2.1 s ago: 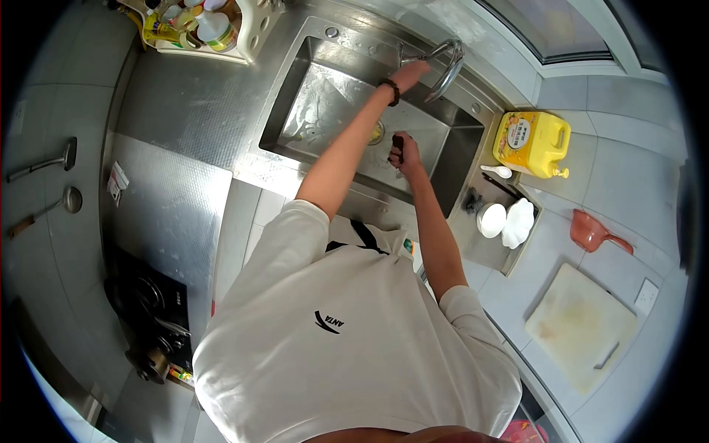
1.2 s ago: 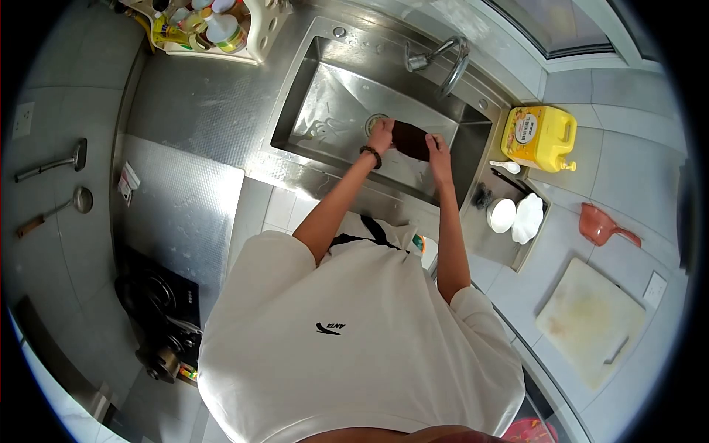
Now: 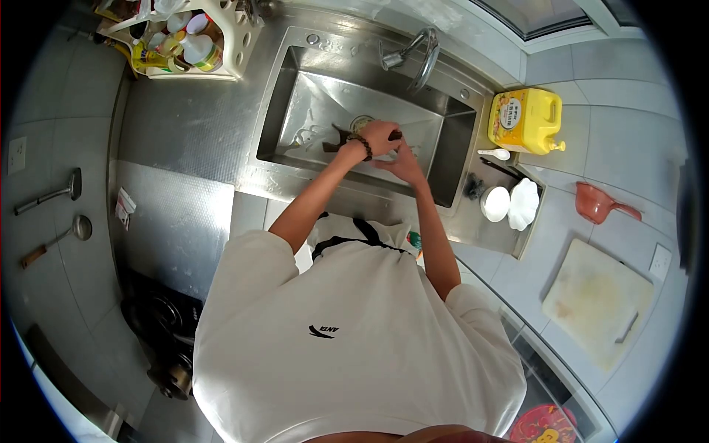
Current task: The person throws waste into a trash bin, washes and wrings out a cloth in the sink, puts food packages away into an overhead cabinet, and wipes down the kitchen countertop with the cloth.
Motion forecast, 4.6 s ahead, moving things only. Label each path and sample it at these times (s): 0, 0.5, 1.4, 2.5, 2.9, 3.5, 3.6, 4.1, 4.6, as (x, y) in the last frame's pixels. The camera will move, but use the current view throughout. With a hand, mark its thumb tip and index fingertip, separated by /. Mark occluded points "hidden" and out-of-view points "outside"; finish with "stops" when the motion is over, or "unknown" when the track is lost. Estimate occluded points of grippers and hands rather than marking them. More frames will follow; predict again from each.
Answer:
brown cloth: (394, 136) (382, 124) (403, 131) (399, 158) (386, 146) (394, 152) (396, 151) (396, 149) (396, 159)
left hand: (402, 141)/(395, 134) (373, 101)/(367, 100) (394, 142)/(396, 139) (392, 151)/(405, 143) (376, 150)/(372, 146) (396, 169)/(382, 158) (399, 168)/(383, 158) (400, 160)/(386, 161) (374, 149)/(363, 145)
right hand: (377, 160)/(388, 131) (389, 147)/(394, 137) (413, 133)/(418, 125) (390, 157)/(391, 162) (384, 158)/(392, 155) (397, 151)/(401, 149) (397, 150)/(402, 147) (396, 146)/(401, 144) (408, 166)/(413, 162)

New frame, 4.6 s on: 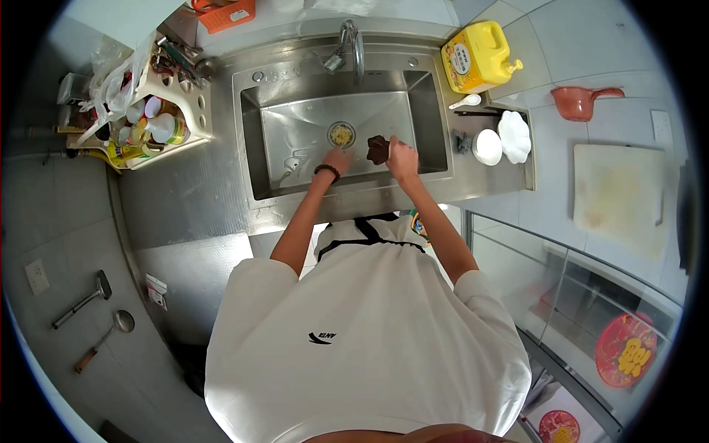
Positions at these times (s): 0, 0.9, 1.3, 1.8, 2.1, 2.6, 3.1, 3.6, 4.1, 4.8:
brown cloth: (378, 150) (388, 172) (395, 216) (357, 369) (354, 398) (336, 416) (321, 417) (317, 426) (300, 422) (309, 436)
green, white and yellow food package: hidden hidden (319, 421) (319, 421) (319, 421) (319, 421) (319, 421) (314, 426) (322, 426) (330, 438)
orange, white and yellow food package: hidden hidden (305, 420) (305, 420) (305, 420) (305, 420) (305, 420) (305, 420) (305, 420) (303, 434)
left hand: (355, 150)/(345, 151) (385, 163)/(383, 166) (386, 215)/(379, 212) (353, 377)/(351, 373) (353, 405)/(351, 398) (342, 420)/(341, 416) (339, 424)/(340, 422) (323, 430)/(322, 433) (330, 432)/(327, 435) (344, 442)/outside
right hand: (391, 151)/(394, 145) (447, 171)/(442, 172) (408, 210)/(399, 211) (355, 366)/(356, 362) (346, 401)/(345, 397) (329, 419)/(332, 416) (317, 421)/(317, 419) (313, 429)/(313, 427) (297, 428)/(295, 425) (306, 440)/(306, 438)

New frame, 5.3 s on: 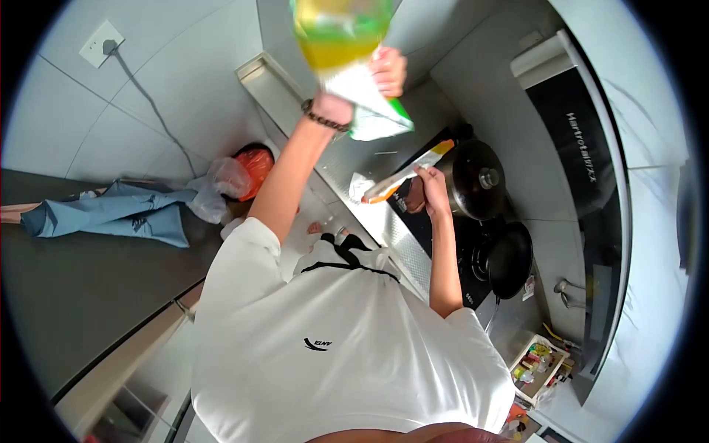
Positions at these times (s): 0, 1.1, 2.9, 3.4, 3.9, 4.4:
brown cloth: (415, 195) (513, 324) hidden (656, 96) hidden (428, 308)
green, white and yellow food package: (352, 66) hidden (506, 29) (481, 46) (522, 118) (426, 236)
orange, white and yellow food package: (408, 172) (503, 287) (621, 53) (628, 56) hidden hidden
white cabinet door: hidden hidden outside outside (621, 165) hidden
left hand: (363, 44)/(374, 72) (569, 2)/outside outside outside (609, 85)/(571, 61) (429, 256)/(417, 234)
right hand: (419, 164)/(418, 176) (527, 291)/(518, 284) unknown

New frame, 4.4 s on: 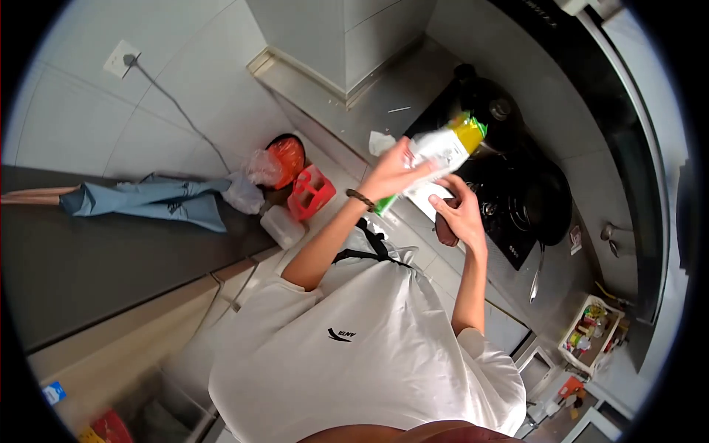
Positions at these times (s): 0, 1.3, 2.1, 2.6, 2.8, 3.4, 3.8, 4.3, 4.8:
brown cloth: (446, 225) (431, 202) (432, 231) (432, 237) (429, 244) (404, 343) (361, 390) (340, 415) (361, 429)
green, white and yellow food package: (435, 157) (425, 170) (445, 208) (448, 216) (446, 225) (425, 336) (379, 393) (350, 426) (370, 439)
crumpled white tissue: (380, 143) (379, 115) (396, 109) (386, 117) (388, 137) (429, 261) (406, 331) (378, 363) (380, 362)
thin white stick: (399, 110) (399, 110) (394, 103) (391, 99) (393, 107) (468, 260) (440, 360) hidden hidden
left hand: (434, 165)/(421, 150) (367, 117)/(365, 115) (386, 97)/(385, 95) (381, 103)/(381, 101) (391, 115)/(393, 117) (455, 268)/(462, 270) (436, 360)/(434, 363) (403, 394)/(400, 389) (409, 397)/(405, 392)
right hand: (433, 196)/(440, 179) (430, 177)/(431, 177) (445, 211)/(443, 215) (447, 218)/(444, 221) (446, 227)/(444, 230) (424, 337)/(422, 337) (376, 394)/(375, 393) (347, 423)/(344, 420) (364, 435)/(361, 433)

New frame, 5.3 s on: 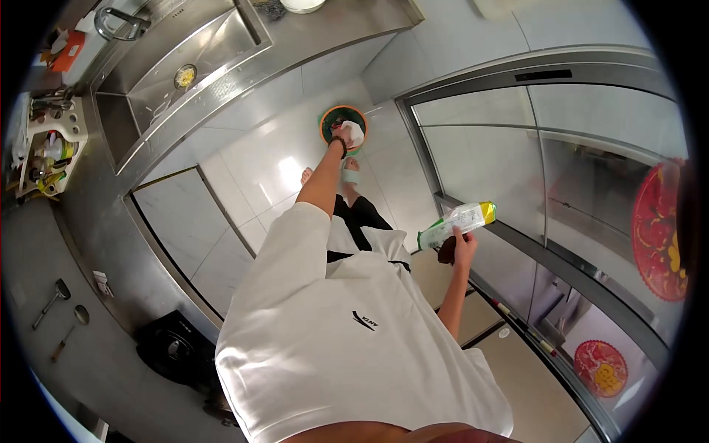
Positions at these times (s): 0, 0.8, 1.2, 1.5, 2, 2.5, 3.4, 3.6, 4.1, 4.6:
brown cloth: (446, 250) (417, 188) (386, 155) (360, 139) (354, 147) (315, 283) (290, 407) (283, 414) (288, 414) (314, 434)
green, white and yellow food package: (456, 224) (394, 168) (374, 142) (351, 127) (340, 130) (335, 235) hidden hidden hidden hidden
crumpled white tissue: (353, 133) (352, 121) (352, 115) (352, 115) (352, 115) hidden hidden hidden hidden hidden
left hand: (351, 127)/(347, 130) (354, 179)/(365, 182) (319, 251)/(324, 253) (326, 273)/(330, 276) (331, 271)/(336, 271) (309, 288)/(306, 279) (293, 412)/(291, 409) (288, 418)/(287, 413) (298, 419)/(297, 414) outside/(303, 442)
right hand: (456, 227)/(456, 228) (402, 171)/(400, 166) (379, 143)/(381, 141) (354, 127)/(356, 127) (342, 136)/(350, 137) (313, 276)/(300, 274) (277, 411)/(271, 407) (283, 418)/(271, 413) (278, 417)/(276, 413) (303, 432)/(303, 431)

